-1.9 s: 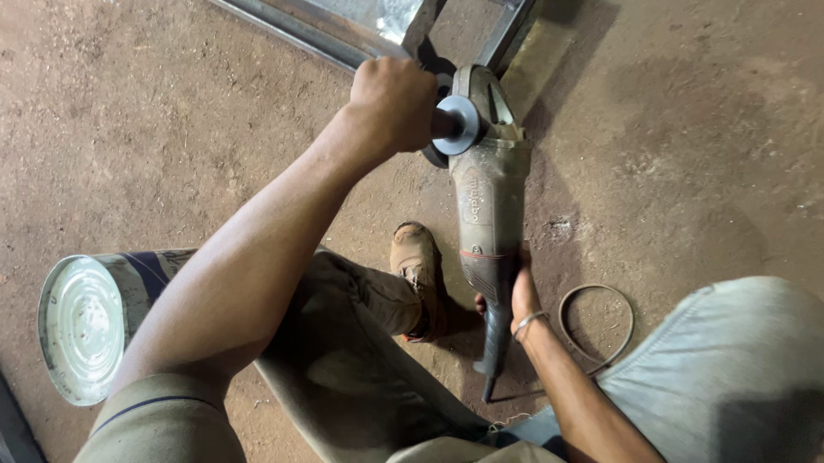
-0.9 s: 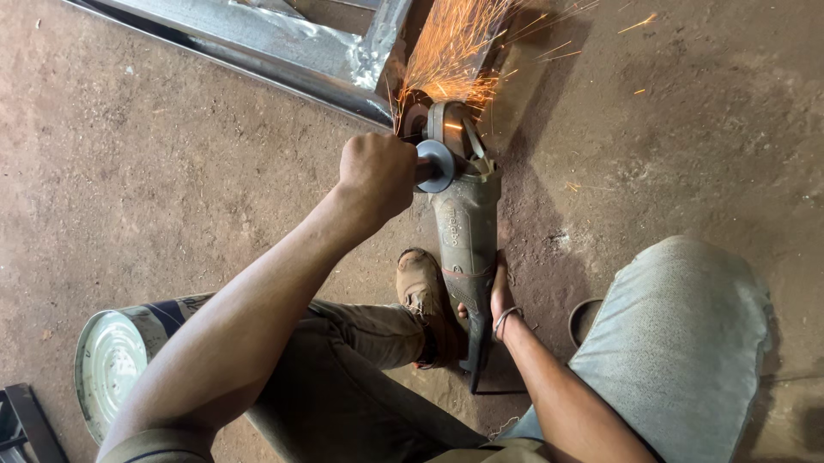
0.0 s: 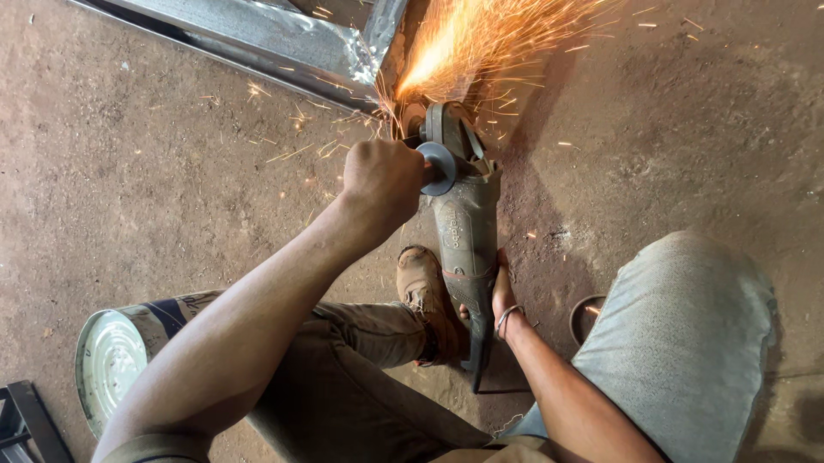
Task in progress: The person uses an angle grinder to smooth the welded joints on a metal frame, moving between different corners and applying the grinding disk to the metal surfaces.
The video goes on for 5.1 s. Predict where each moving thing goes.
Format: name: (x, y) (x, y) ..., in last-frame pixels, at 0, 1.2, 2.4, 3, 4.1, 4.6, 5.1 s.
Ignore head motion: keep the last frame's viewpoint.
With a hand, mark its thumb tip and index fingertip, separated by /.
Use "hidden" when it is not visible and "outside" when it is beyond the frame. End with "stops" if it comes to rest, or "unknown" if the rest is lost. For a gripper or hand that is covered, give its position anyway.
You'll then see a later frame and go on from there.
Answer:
grey-green Metabo angle grinder: (466, 228) (464, 229) (484, 213) (483, 204) (489, 204) (498, 189) (504, 201)
left hand: (417, 179)/(398, 188) (409, 179)/(405, 186) (364, 162)/(363, 157) (364, 155)/(363, 146) (407, 151)/(387, 151) (381, 139)/(372, 145) (377, 148)/(376, 133)
right hand: (507, 248)/(458, 278) (504, 247)/(458, 277) (534, 253)/(504, 295) (534, 241)/(501, 284) (537, 240)/(495, 276) (556, 233)/(516, 266) (554, 246)/(530, 285)

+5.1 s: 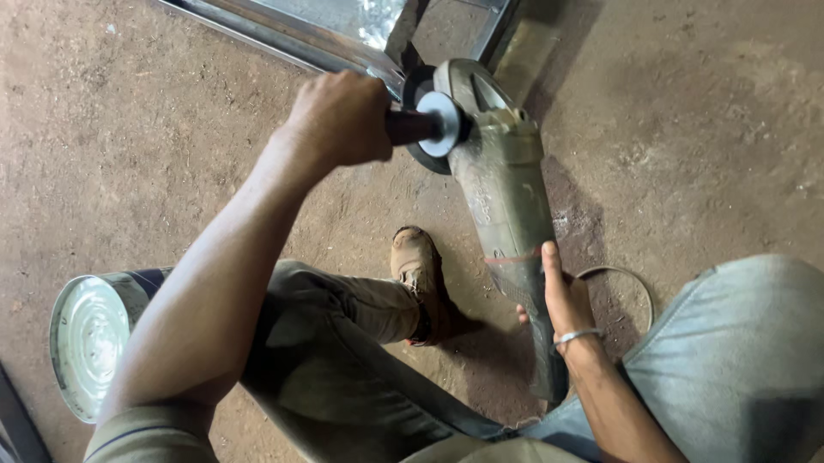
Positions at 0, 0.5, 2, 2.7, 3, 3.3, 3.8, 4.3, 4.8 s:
left hand: (376, 136)/(376, 121) (376, 149)/(374, 123) (404, 132)/(392, 126) (397, 138)/(384, 137) (394, 141)/(386, 135) (395, 140)/(389, 132) (389, 143)/(383, 136) (393, 141)/(386, 137) (398, 142)/(384, 132)

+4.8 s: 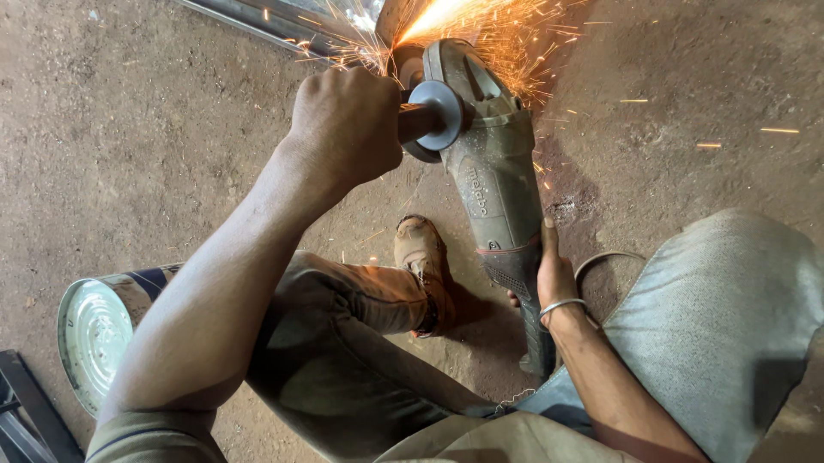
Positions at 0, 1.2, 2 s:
left hand: (386, 129)/(370, 120) (353, 146)/(345, 125) (352, 128)/(347, 124)
right hand: (553, 219)/(512, 265) (546, 211)/(522, 251) (551, 204)/(526, 251)

